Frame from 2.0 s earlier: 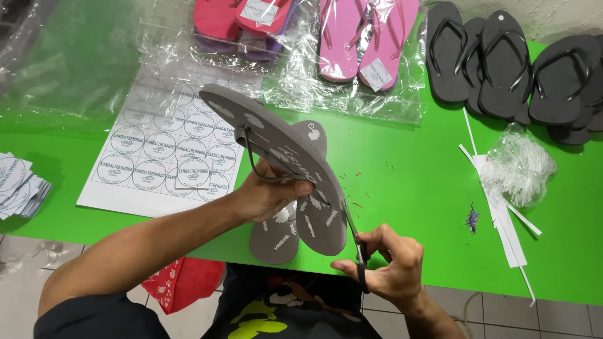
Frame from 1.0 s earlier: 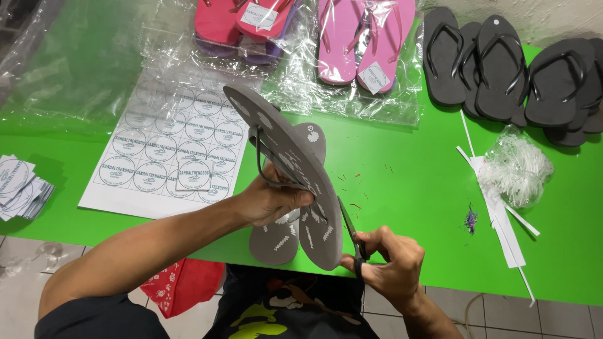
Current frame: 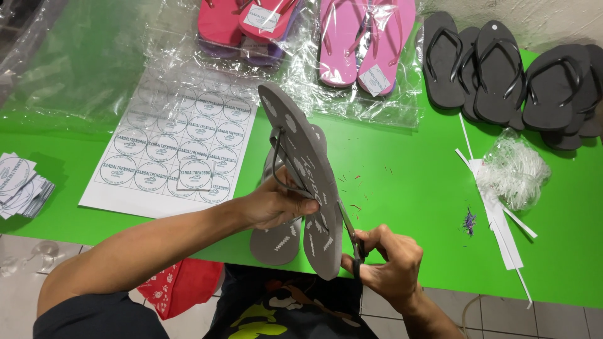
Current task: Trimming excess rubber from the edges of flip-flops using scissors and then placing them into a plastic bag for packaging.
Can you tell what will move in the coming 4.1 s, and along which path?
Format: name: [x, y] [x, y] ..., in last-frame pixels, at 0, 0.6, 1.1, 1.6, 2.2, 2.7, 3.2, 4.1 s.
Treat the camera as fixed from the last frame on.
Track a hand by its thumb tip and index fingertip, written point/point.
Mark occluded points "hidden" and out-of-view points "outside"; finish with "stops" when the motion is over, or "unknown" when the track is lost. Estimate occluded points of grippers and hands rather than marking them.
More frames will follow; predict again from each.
gray Daisy flip-flop: [309, 175] [311, 178] [312, 180] [331, 181] [329, 192] [335, 232] [311, 229] [315, 233]
black-handled scissors: [354, 240] [354, 239] [355, 239] [368, 240] [374, 250] [374, 260] [387, 256] [365, 269]
left hand: [317, 209]/[324, 194] [317, 213]/[322, 197] [317, 212]/[324, 195] [324, 206]/[333, 175] [324, 188]/[326, 165] [332, 235]/[329, 202] [315, 224]/[309, 204] [318, 229]/[316, 212]
right hand: [339, 251]/[362, 251] [341, 249]/[362, 247] [344, 241]/[364, 249] [349, 248]/[364, 247] [354, 288]/[361, 257] [351, 276]/[352, 246] [361, 264]/[386, 257] [352, 282]/[373, 273]

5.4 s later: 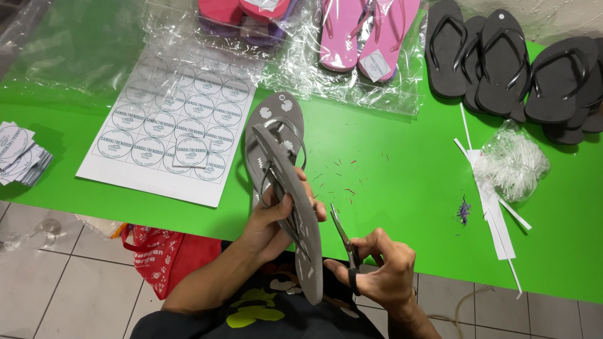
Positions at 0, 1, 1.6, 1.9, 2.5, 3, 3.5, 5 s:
gray Daisy flip-flop: [295, 207] [307, 210] [309, 211] [314, 213] [317, 215] [318, 217] [319, 215] [324, 247]
black-handled scissors: [348, 248] [347, 247] [354, 250] [355, 248] [363, 249] [364, 250] [363, 251] [377, 260]
left hand: [288, 201]/[303, 179] [304, 205]/[308, 186] [306, 207]/[307, 189] [311, 211]/[310, 189] [312, 213]/[309, 191] [316, 214]/[317, 196] [322, 223]/[297, 163] [317, 230]/[310, 206]
right hand: [329, 263]/[356, 249] [330, 258]/[355, 248] [338, 252]/[360, 254] [341, 253]/[362, 247] [345, 262]/[370, 251] [347, 254]/[370, 257] [343, 264]/[367, 250] [357, 281]/[385, 257]

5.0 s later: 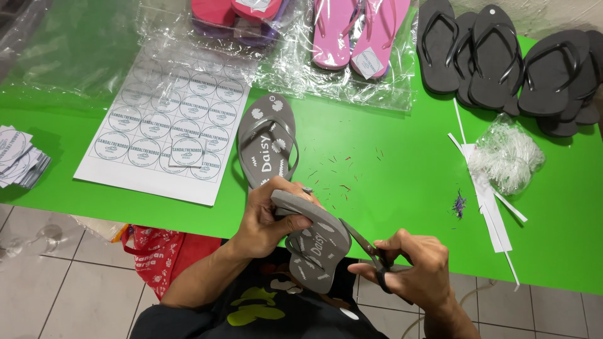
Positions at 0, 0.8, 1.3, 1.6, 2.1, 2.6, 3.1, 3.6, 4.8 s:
gray Daisy flip-flop: [317, 240] [319, 239] [318, 240] [320, 241] [319, 240] [318, 241] [316, 241] [314, 244] [305, 246]
black-handled scissors: [371, 253] [378, 251] [383, 253] [385, 253] stops
left hand: [309, 223]/[302, 200] [315, 220]/[310, 199] [319, 221]/[316, 201] [322, 221]/[318, 200] [324, 222]/[322, 201] [328, 224]/[328, 203] [332, 226]/[332, 204] [330, 229]/[332, 208] [329, 234]/[331, 213]
right hand: [352, 275]/[379, 251] [355, 277]/[383, 246] [363, 281]/[390, 249] [361, 274]/[393, 255] [364, 277]/[394, 251] [369, 281]/[398, 251] [372, 286]/[397, 249] [373, 283]/[398, 246] [369, 277]/[397, 250]

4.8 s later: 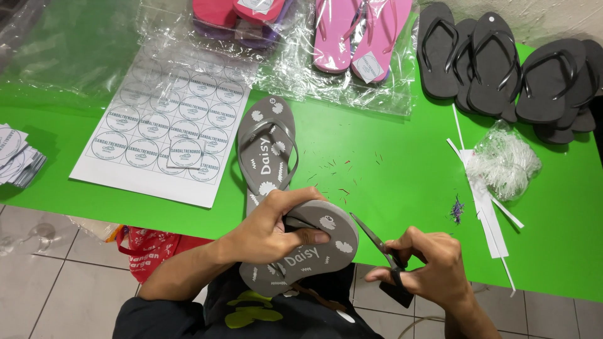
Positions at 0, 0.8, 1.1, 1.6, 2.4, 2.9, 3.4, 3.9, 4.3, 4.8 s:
gray Daisy flip-flop: [306, 251] [301, 250] [297, 249] [300, 241] [307, 238] [308, 238] [309, 238] [309, 239] [315, 241] [329, 213]
black-handled scissors: [386, 254] [384, 256] [382, 256] [379, 258] [378, 255] [381, 256] [380, 257] [380, 258] [384, 248] [434, 227]
left hand: [330, 239]/[333, 218] [324, 243]/[330, 227] [320, 241]/[324, 228] [308, 239]/[318, 231] [300, 238]/[312, 232] [301, 240]/[311, 231] [300, 240]/[312, 231] [296, 241]/[308, 234] [308, 246]/[314, 229] [314, 234]/[291, 183]
right hand: [369, 282]/[397, 256] [371, 298]/[395, 257] [365, 287]/[393, 259] [367, 295]/[391, 260] [365, 291]/[389, 255] [364, 284]/[395, 259] [368, 290]/[393, 258] [370, 296]/[393, 262] [366, 272]/[375, 234] [394, 232]/[401, 227]

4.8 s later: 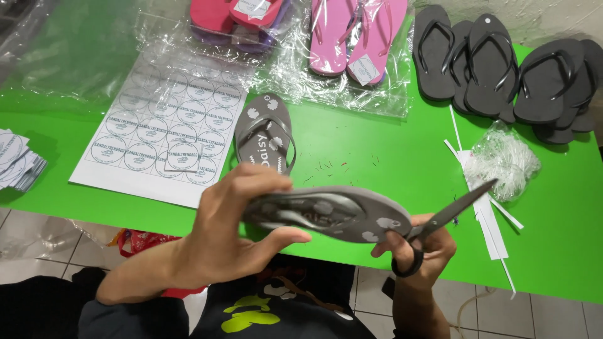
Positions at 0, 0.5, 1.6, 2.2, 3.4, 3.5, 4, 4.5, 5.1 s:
gray Daisy flip-flop: [322, 215] [295, 163] [324, 204] [335, 229] [320, 241] [318, 243] [311, 242] stops
black-handled scissors: [429, 228] [379, 230] [373, 234] [382, 218] [369, 253] [365, 257] [349, 258] stops
left hand: [306, 235]/[282, 184] [313, 199]/[297, 160] [324, 231]/[327, 205] [327, 249]/[349, 229] [315, 219]/[322, 204] [312, 220]/[315, 205] [307, 211]/[300, 179] [306, 217]/[286, 209] [308, 217]/[283, 212]
right hand: [390, 233]/[396, 228] [341, 241]/[346, 238] [352, 282]/[351, 246] [353, 237]/[359, 216] [344, 276]/[352, 258] [340, 281]/[349, 261] [340, 271]/[353, 255] [338, 261]/[354, 262] [333, 266]/[358, 259]

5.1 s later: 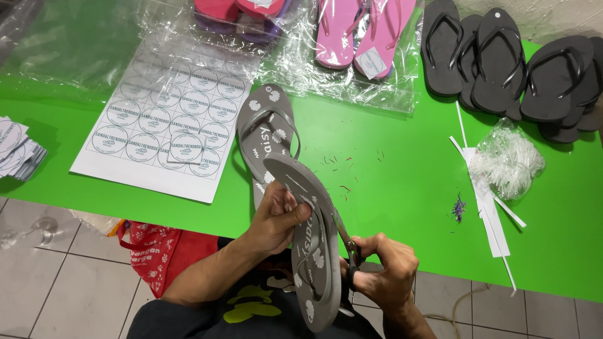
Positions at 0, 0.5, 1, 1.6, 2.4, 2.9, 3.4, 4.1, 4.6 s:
gray Daisy flip-flop: [314, 237] [314, 238] [314, 240] [312, 241] [312, 242] [314, 244] [309, 245] [301, 244] [300, 244]
black-handled scissors: [350, 249] [351, 247] [351, 245] [350, 243] [354, 240] [353, 238] [356, 238] [343, 236] [353, 234]
left hand: [309, 210]/[285, 205] [312, 208]/[303, 180] [313, 211]/[309, 184] [312, 213]/[300, 197] [315, 213]/[309, 198] [318, 217]/[320, 197] [303, 210]/[314, 191] [306, 197]/[299, 173] [310, 195]/[306, 174]
right hand: [334, 259]/[360, 253] [337, 256]/[359, 248] [337, 251]/[359, 252] [336, 253]/[358, 247] [338, 255]/[360, 241] [338, 243]/[360, 245] [339, 245]/[361, 235] [329, 240]/[348, 229] [331, 239]/[356, 230]

